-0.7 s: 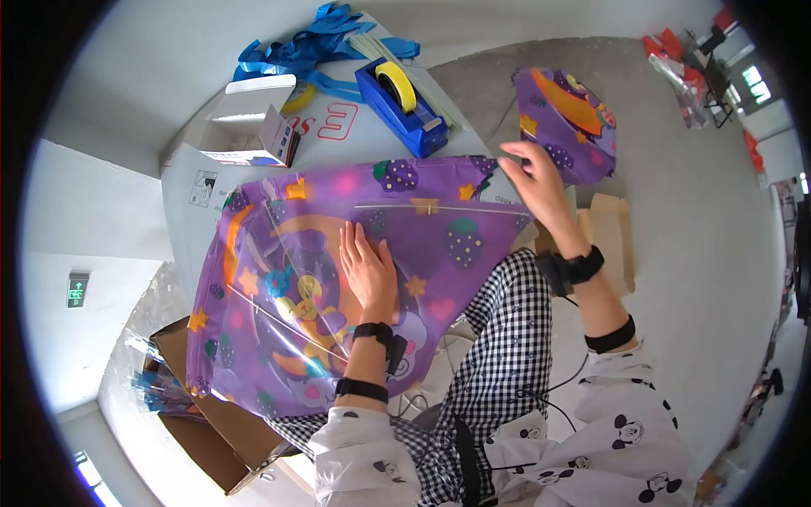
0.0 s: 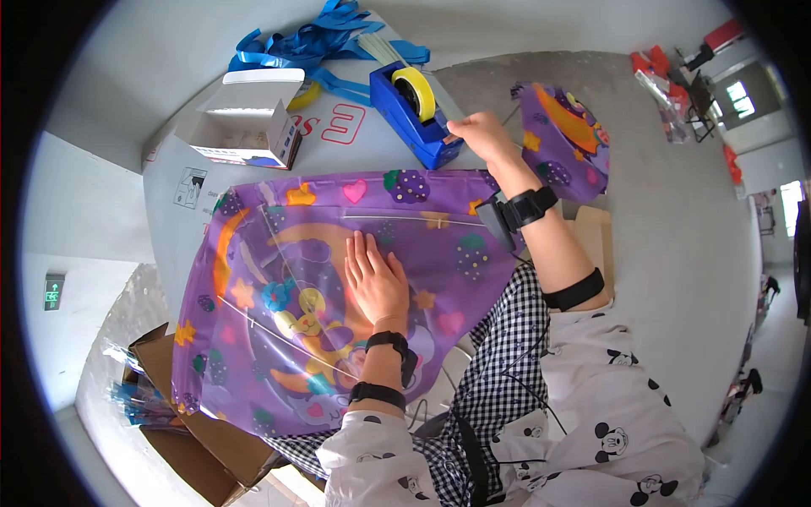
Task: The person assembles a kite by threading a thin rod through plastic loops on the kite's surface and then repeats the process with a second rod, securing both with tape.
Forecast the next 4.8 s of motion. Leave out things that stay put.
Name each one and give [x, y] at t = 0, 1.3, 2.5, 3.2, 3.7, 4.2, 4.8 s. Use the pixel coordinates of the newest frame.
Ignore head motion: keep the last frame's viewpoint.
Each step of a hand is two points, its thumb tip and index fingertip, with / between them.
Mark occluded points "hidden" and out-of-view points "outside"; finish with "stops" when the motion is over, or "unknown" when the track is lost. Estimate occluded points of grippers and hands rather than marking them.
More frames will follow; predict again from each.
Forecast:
piece of clear tape: [445, 124] [473, 231] [455, 213] hidden hidden hidden hidden
left hand: [389, 254]/[369, 236] [391, 254]/[372, 235] [445, 247]/[451, 219] [457, 253]/[456, 222] [453, 248]/[451, 220] [449, 246]/[458, 216] [454, 247]/[465, 215]
right hand: [446, 124]/[452, 135] [474, 227]/[487, 217] [458, 235]/[464, 202] [492, 249]/[509, 217] [475, 227]/[483, 223] [481, 227]/[484, 222] [485, 222]/[483, 222]

